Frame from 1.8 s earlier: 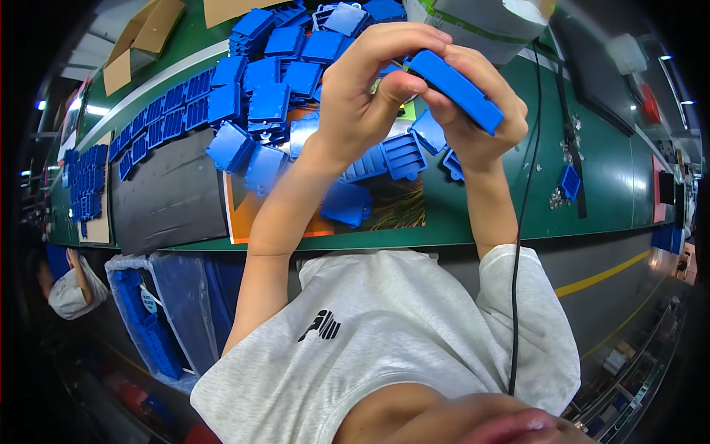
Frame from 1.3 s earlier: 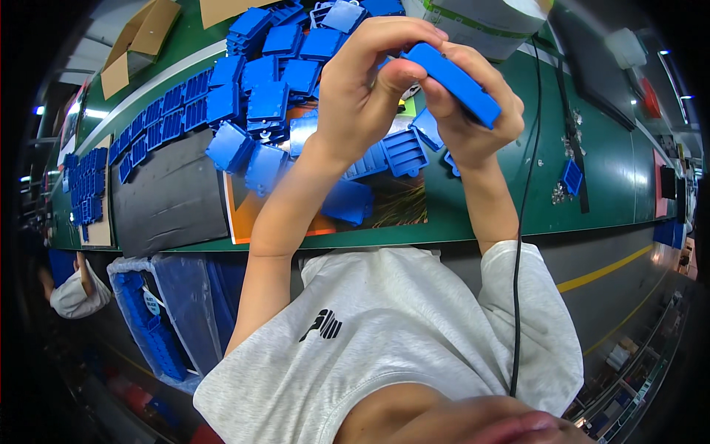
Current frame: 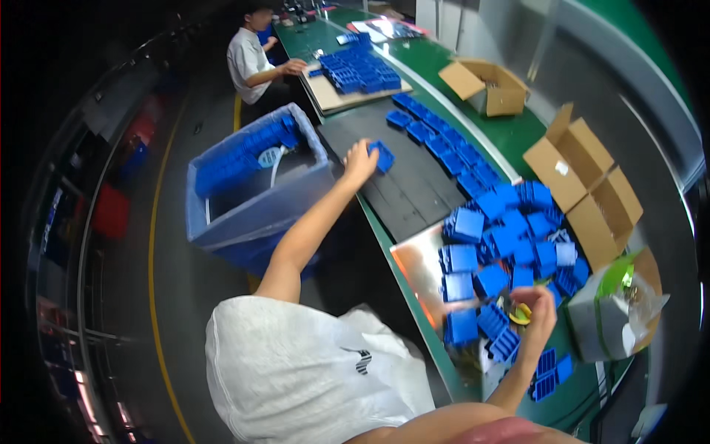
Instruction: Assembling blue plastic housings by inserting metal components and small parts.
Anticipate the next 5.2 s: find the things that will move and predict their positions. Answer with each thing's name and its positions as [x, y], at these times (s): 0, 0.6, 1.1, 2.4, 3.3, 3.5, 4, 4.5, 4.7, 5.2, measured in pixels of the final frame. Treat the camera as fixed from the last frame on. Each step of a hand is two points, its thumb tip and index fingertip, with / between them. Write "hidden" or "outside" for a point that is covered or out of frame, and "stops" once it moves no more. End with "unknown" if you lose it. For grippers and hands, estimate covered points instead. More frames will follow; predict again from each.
blue plastic housing: [380, 157] [373, 163] [373, 163] [359, 138] [389, 109] stops
left hand: [376, 150]/[370, 142] [374, 135]/[369, 118] [395, 121]/[392, 114] [364, 153]/[366, 147] [394, 113]/[391, 100] [395, 110]/[391, 96] [400, 132]/[402, 118] [385, 240]/[390, 233] [388, 242]/[393, 237] [442, 301]/[447, 284]
right hand: [544, 298]/[533, 288] [498, 375]/[487, 370] [485, 375]/[477, 372] [481, 364]/[473, 362] [484, 373]/[476, 372] [484, 372]/[476, 371] [468, 374]/[457, 378] [618, 423]/[609, 418] [635, 283]/[638, 282] [617, 278]/[621, 271]

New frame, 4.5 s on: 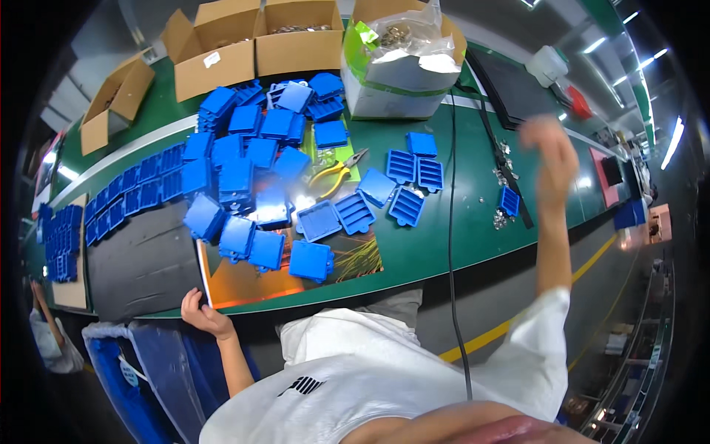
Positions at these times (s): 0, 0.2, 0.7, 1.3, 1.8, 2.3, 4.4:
left hand: [204, 303]/[199, 293] [206, 301]/[204, 291] [266, 293]/[246, 285] [484, 441]/[491, 431] [296, 341]/[300, 358] [294, 329]/[292, 350] [296, 314]/[307, 330]
right hand: [545, 130]/[529, 135] [395, 28]/[397, 25] [375, 45]/[373, 37] [383, 20]/[381, 24] [398, 16]/[391, 16] [406, 16]/[400, 19] outside

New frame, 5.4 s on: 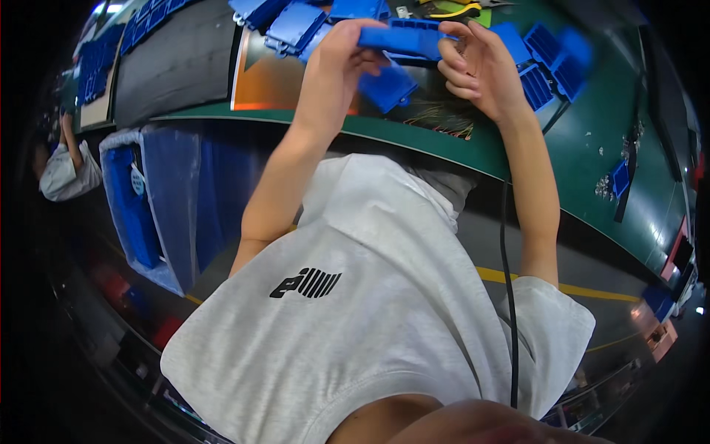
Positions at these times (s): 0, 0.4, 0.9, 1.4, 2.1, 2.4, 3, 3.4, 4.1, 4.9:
blue plastic housing: [404, 40] [476, 16] [506, 22] [518, 25] [466, 41] [455, 47] [454, 48] [454, 48] [458, 50] [469, 53]
small metal spring contact: hidden hidden hidden [485, 55] [450, 7] [474, 29] [472, 29] [472, 30] [475, 31] hidden
left hand: [346, 27]/[380, 31] outside/[488, 27] [453, 5]/[467, 19] [478, 64]/[484, 51] [445, 9]/outside [455, 21]/[460, 13] [454, 24]/[462, 15] [452, 24]/[459, 16] [462, 28]/[467, 18] [465, 29]/[468, 22]
right hand: [475, 24]/[440, 28] [489, 33]/[481, 15] [519, 25]/[497, 42] [527, 33]/[506, 29] [482, 32]/[461, 47] [468, 36]/[449, 50] [465, 37]/[446, 45] [464, 35]/[443, 41] [463, 39]/[443, 38] [483, 36]/[462, 40]

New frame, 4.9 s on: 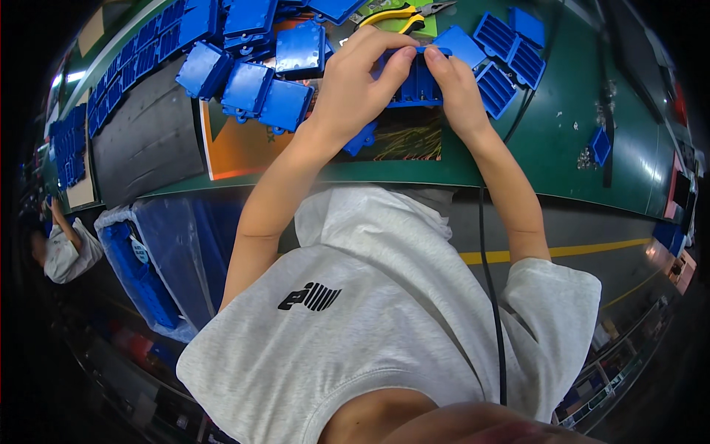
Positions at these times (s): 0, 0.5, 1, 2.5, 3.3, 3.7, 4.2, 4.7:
blue plastic housing: [417, 78] [419, 83] [420, 91] [442, 65] [469, 48] [462, 50] [445, 63] [463, 54]
left hand: [408, 54]/[410, 43] [413, 66]/[415, 51] [408, 72]/[414, 62] [340, 154]/[443, 145] [528, 286]/[593, 273] [477, 339]/[559, 324] [426, 353]/[524, 336] [498, 310]/[565, 291]
right hand: [428, 53]/[409, 60] [427, 61]/[409, 62] [419, 71]/[404, 70] [474, 32]/[423, 58] [490, 26]/[464, 61] [484, 32]/[455, 62] [464, 41]/[435, 65] [486, 33]/[455, 71]

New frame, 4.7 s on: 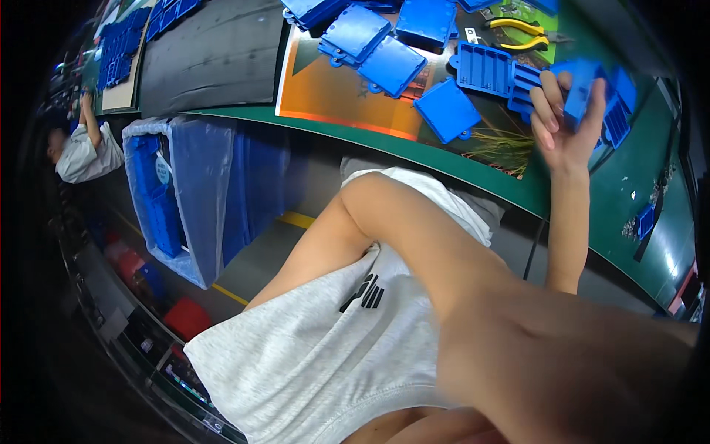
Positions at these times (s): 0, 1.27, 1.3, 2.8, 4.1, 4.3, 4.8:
blue plastic housing: [579, 90] [569, 103] [568, 104] [546, 82] [575, 77] [563, 74] [585, 80]
small metal spring contact: hidden hidden hidden hidden [551, 78] [545, 68] [529, 45]
left hand: [592, 327]/[629, 325] [600, 305]/[629, 313] [601, 312]/[628, 319] [523, 24]/[538, 26] [538, 82]/[545, 71] [536, 84]/[540, 71] [527, 62]/[527, 52]
right hand: [602, 81]/[569, 101] [599, 85]/[558, 99] [598, 86]/[556, 98] [568, 78]/[540, 66] [591, 74]/[568, 69] [577, 68]/[555, 65] [603, 70]/[545, 33]

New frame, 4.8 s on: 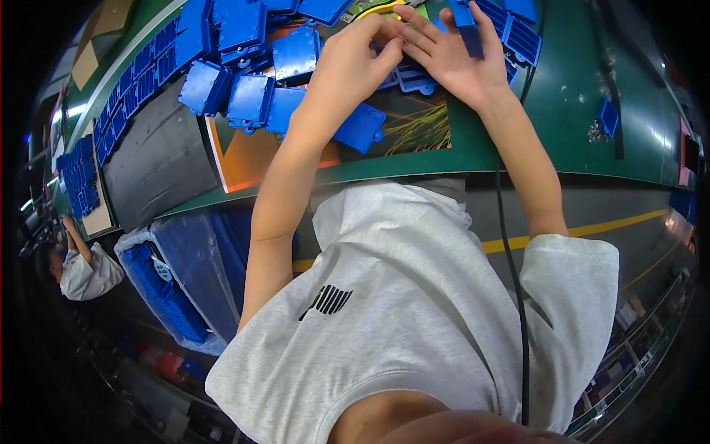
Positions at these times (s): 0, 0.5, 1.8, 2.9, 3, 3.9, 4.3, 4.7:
blue plastic housing: [466, 24] [448, 32] [413, 56] [411, 48] [411, 48] [438, 48] [449, 61] [453, 75]
small metal spring contact: [394, 26] [363, 17] [374, 16] [399, 26] [400, 27] hidden hidden hidden
left hand: [399, 44]/[396, 34] [357, 11]/[354, 6] [362, 13]/[365, 0] [388, 25]/[387, 18] [389, 25]/[385, 17] [419, 47]/[411, 30] [428, 71]/[425, 39] [439, 82]/[432, 52]
right hand: [479, 3]/[406, 5] [469, 4]/[422, 14] [425, 32]/[400, 41] [426, 33]/[401, 37] [422, 34]/[401, 36] [424, 56]/[429, 35] [425, 74]/[438, 42] [427, 89]/[443, 58]

